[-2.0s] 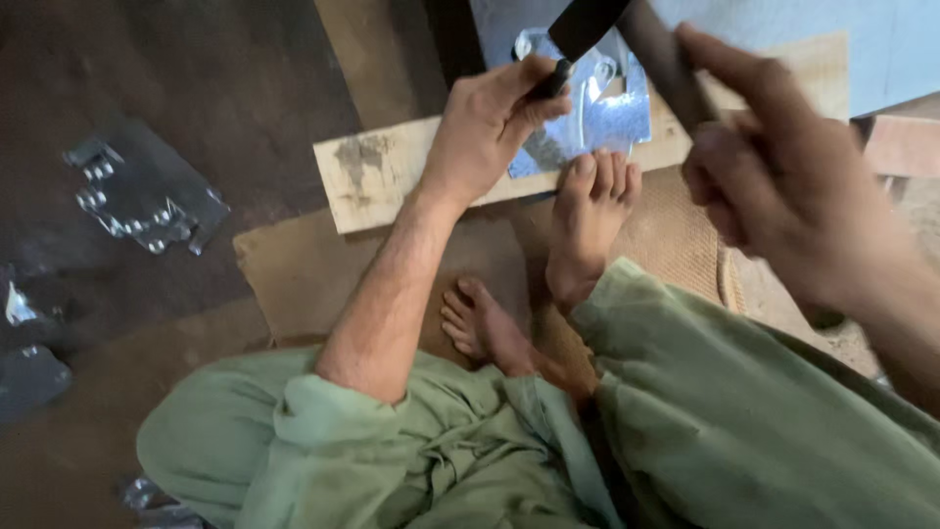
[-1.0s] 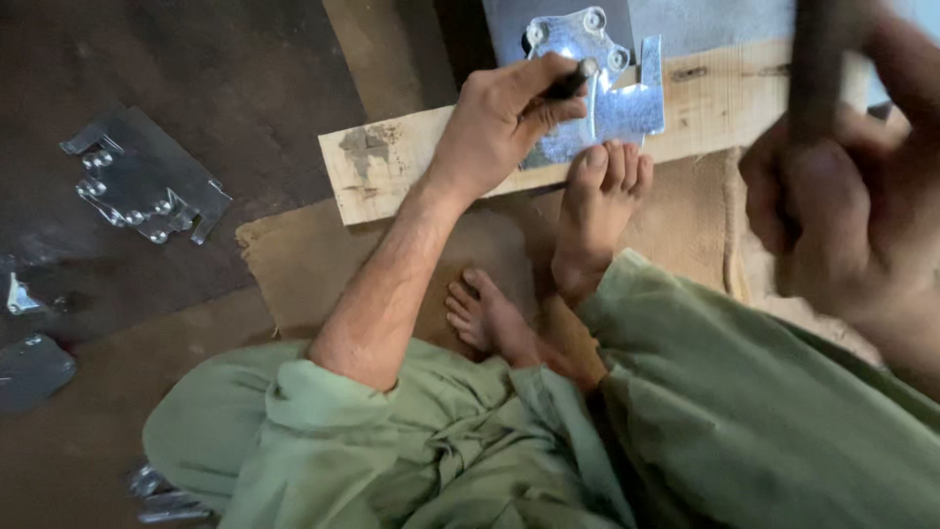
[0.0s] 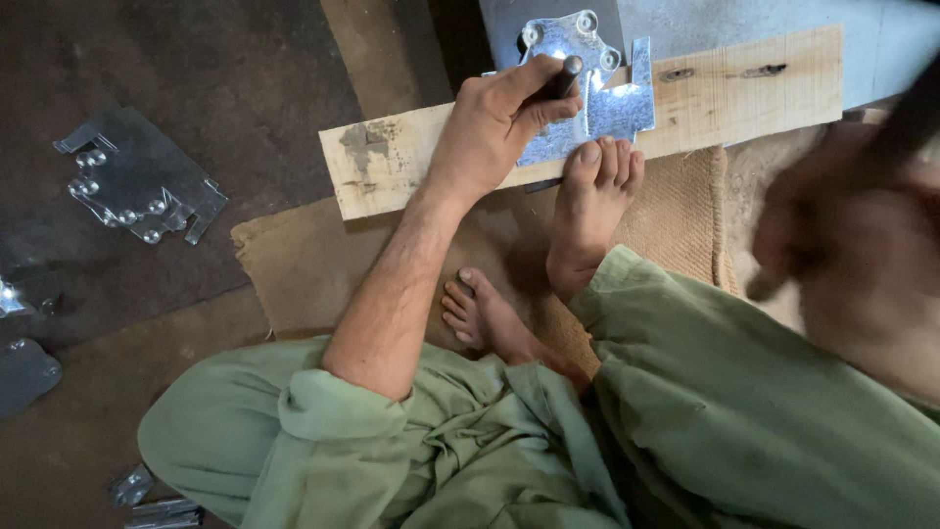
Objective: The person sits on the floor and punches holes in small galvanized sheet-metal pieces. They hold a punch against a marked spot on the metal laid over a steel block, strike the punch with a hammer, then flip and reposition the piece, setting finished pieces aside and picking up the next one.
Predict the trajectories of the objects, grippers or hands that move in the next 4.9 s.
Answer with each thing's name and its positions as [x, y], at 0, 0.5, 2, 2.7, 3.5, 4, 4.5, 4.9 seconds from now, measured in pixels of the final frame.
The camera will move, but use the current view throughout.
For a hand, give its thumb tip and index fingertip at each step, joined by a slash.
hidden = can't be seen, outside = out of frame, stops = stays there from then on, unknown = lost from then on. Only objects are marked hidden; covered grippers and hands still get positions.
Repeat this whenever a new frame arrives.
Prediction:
hammer with steel head and wooden handle: [899, 132] [684, 97] [740, 109] [716, 144] [618, 129] [770, 132] [776, 156] [788, 147]
dark steel punch: [561, 81] [566, 89] [567, 109] [571, 122] [513, 21] [562, 14] [566, 42] outside
galvanized cut plate with embossed curved lines: [590, 97] [590, 97] [590, 97] [590, 97] [590, 97] [587, 101] [591, 129] [606, 150]
left hand: [576, 110]/[574, 80] [578, 115]/[569, 91] [579, 132]/[578, 98] [580, 148]/[573, 113] [533, 37]/[525, 38] [582, 48]/[568, 1] [588, 87]/[576, 55] [606, 13]/[607, 1]
right hand: [765, 206]/[778, 111] [734, 179]/[718, 89] [757, 181]/[762, 93] [729, 201]/[750, 115] [640, 177]/[636, 109] [763, 194]/[795, 126] [772, 212]/[804, 150] [790, 203]/[810, 140]

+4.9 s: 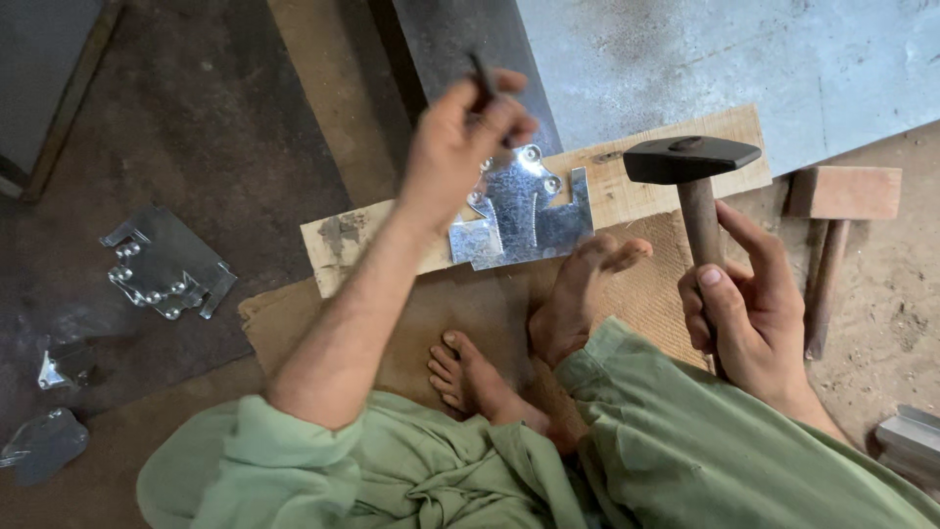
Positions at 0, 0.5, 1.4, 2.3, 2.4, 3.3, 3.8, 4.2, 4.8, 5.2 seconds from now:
hammer with steel head and wooden handle: [699, 217] [683, 217] [735, 155] [718, 186] [642, 189] [587, 223] [575, 231] [691, 196] [577, 204] [561, 206]
dark steel punch: [486, 91] [537, 122] [553, 140] [556, 152] [556, 150] [504, 121] [483, 160] [486, 162] [484, 174] [489, 177]
left hand: [502, 108]/[511, 96] [555, 145]/[554, 116] [566, 157]/[566, 141] [570, 169]/[565, 145] [571, 171]/[563, 148] [527, 129]/[530, 120] [496, 180]/[498, 160] [500, 185]/[498, 166] [496, 193]/[494, 171] [502, 200]/[495, 179]
right hand: [709, 274]/[721, 210] [713, 269]/[705, 212] [733, 223]/[751, 134] [711, 247]/[725, 166] [678, 236]/[694, 158] [623, 281]/[614, 224] [610, 281]/[594, 226] [660, 264]/[688, 172] [594, 260]/[598, 180] [579, 278]/[566, 208]

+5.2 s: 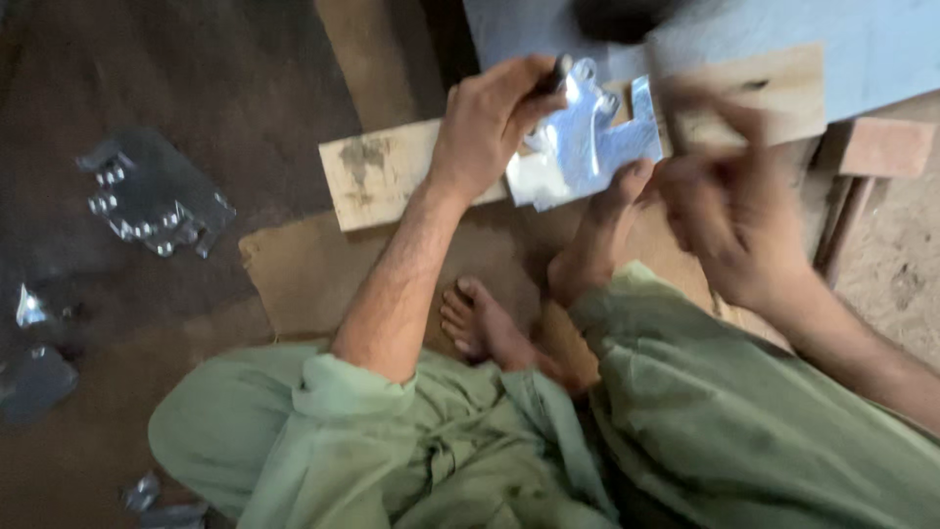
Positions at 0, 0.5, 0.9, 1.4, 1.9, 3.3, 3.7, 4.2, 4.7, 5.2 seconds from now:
hammer with steel head and wooden handle: [661, 96] [734, 102] [643, 121] [668, 156] [650, 174] [706, 108] [719, 129] [678, 103] [703, 97] [748, 151]
dark steel punch: [552, 78] [549, 84] [539, 96] [532, 47] [517, 44] [591, 79] [570, 65] [581, 79] [574, 75] [598, 100]
galvanized cut plate with embossed curved lines: [582, 141] [582, 141] [582, 141] [568, 154] [585, 175] stops
left hand: [566, 105]/[557, 81] [564, 109]/[554, 83] [559, 121]/[545, 94] [541, 99]/[530, 69] [533, 57]/[536, 35] [597, 92]/[605, 72] [581, 88]/[586, 62] [587, 99]/[599, 75] [581, 95]/[587, 66] [604, 129]/[614, 98]
right hand: [673, 181]/[663, 100] [699, 180]/[691, 96] [679, 178]/[678, 98] [697, 214]/[688, 145] [671, 217]/[661, 167] [738, 171]/[740, 90] [746, 198]/[751, 115] [721, 164]/[698, 169] [726, 170]/[718, 90] [770, 224]/[783, 145]

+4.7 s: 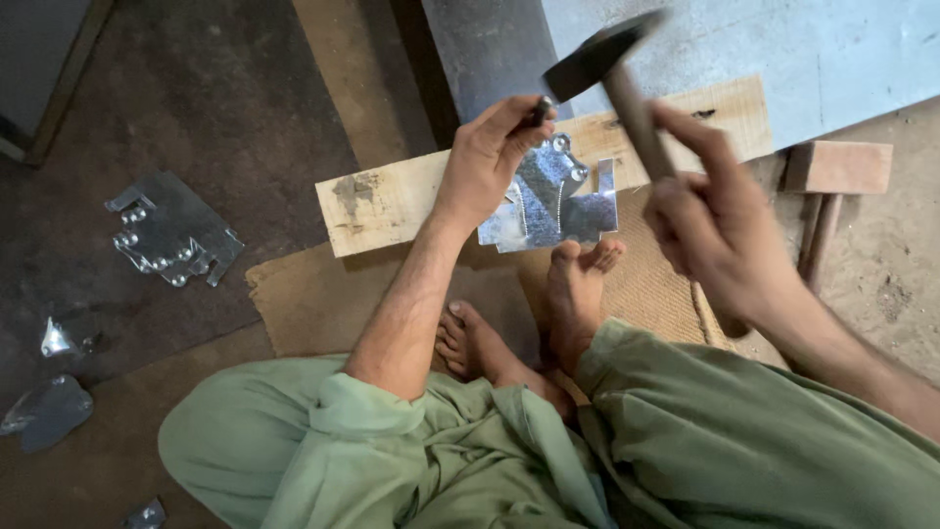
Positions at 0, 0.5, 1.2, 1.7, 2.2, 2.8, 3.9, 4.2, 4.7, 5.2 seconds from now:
hammer with steel head and wooden handle: [640, 129] [687, 175] [836, 125] [748, 136] [697, 167] [615, 177] [734, 245] [690, 292] stops
dark steel punch: [536, 115] [560, 136] [569, 143] [563, 139] [541, 119] [534, 153] [466, 98] [518, 163] [310, 294] [308, 292]
galvanized cut plate with embossed curved lines: [546, 200] [546, 200] [546, 200] [546, 200] [546, 200] [546, 200] [546, 200] [553, 196] [352, 320] [349, 331]
left hand: [543, 131]/[547, 106] [567, 161]/[574, 133] [572, 161]/[586, 130] [573, 159]/[582, 136] [556, 136]/[560, 118] [543, 164]/[547, 139] [518, 115]/[509, 89] [528, 163]/[522, 145] [327, 294]/[331, 269] [341, 273]/[323, 266]
right hand: [667, 193]/[653, 123] [714, 241]/[716, 169] [815, 248]/[833, 150] [789, 243]/[792, 155] [719, 236]/[722, 155] [672, 232]/[657, 181] [699, 292]/[718, 265] [659, 313]/[674, 297] [582, 137]/[544, 129] [599, 86]/[553, 103]

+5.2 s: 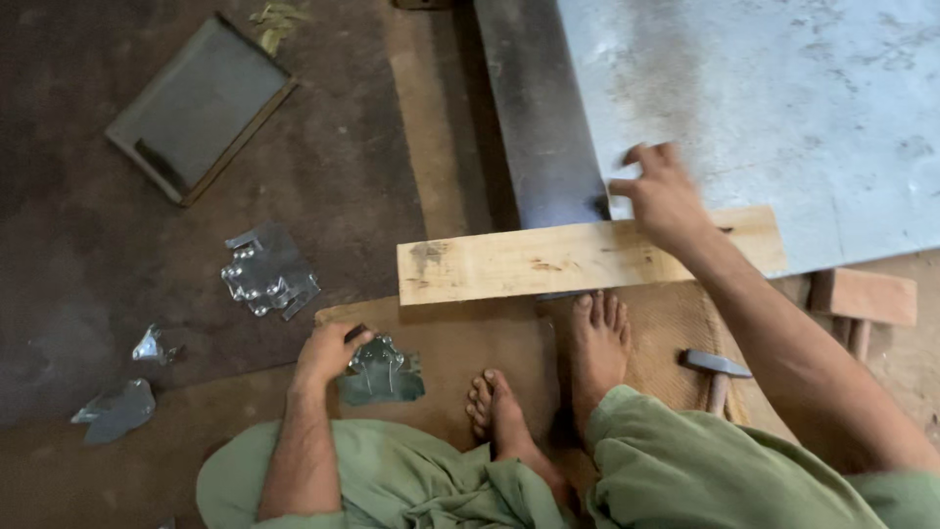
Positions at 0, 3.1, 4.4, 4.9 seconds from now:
hammer with steel head and wooden handle: [717, 388] [721, 307] [675, 275] [659, 275]
dark steel punch: [354, 334] [523, 168] [589, 193] [589, 190]
galvanized cut plate with embossed curved lines: [382, 373] [390, 355] stops
left hand: [386, 320]/[371, 313] [538, 175]/[541, 162] [601, 199]/[599, 196] [600, 201]/[599, 194]
right hand: [630, 191]/[590, 200] [621, 345]/[628, 324] [686, 318]/[689, 271] [675, 319]/[675, 270]

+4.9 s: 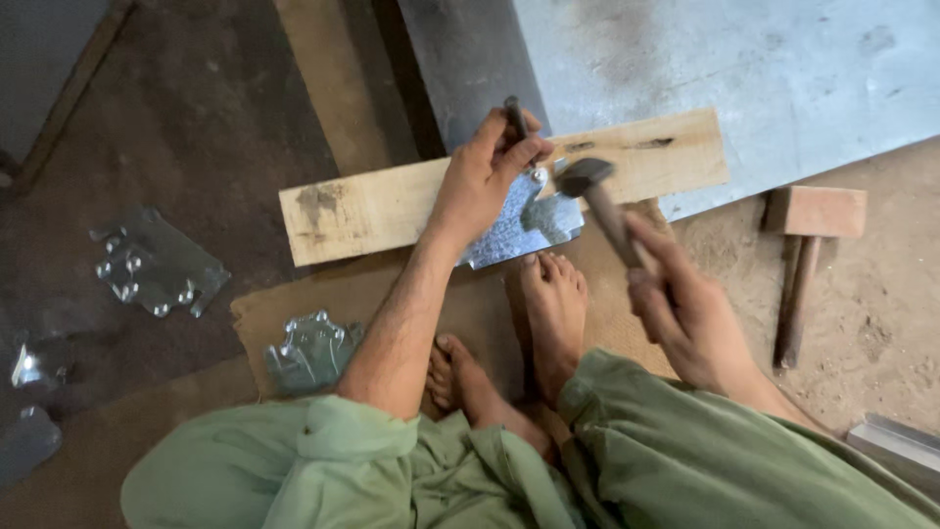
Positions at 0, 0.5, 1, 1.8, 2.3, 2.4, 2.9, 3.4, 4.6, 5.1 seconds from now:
hammer with steel head and wooden handle: [609, 223] [638, 206] [604, 144] [708, 162] [587, 219] [621, 219] [592, 246] [578, 238] [626, 329] [626, 329]
dark steel punch: [519, 126] [509, 111] [509, 135] [478, 146] [466, 185] [467, 182] [425, 159] [491, 136] [409, 136] [420, 144]
galvanized cut plate with dimples: [526, 220] [526, 220] [526, 220] [526, 220] [526, 220] [526, 220] [526, 220] [519, 209] [497, 177] [480, 188]
left hand: [534, 141]/[532, 130] [526, 128]/[523, 118] [530, 136]/[528, 122] [491, 165]/[488, 144] [482, 195]/[480, 183] [486, 197]/[482, 188] [482, 162]/[464, 145] [512, 178]/[492, 133] [452, 131]/[431, 122] [466, 134]/[449, 123]
right hand: [632, 282]/[629, 222] [668, 269]/[662, 210] [647, 223]/[645, 154] [644, 215]/[643, 100] [645, 291]/[625, 215] [682, 307]/[668, 215] [641, 308]/[624, 244] [599, 286]/[587, 225] [548, 158]/[553, 137] [506, 164]/[512, 105]

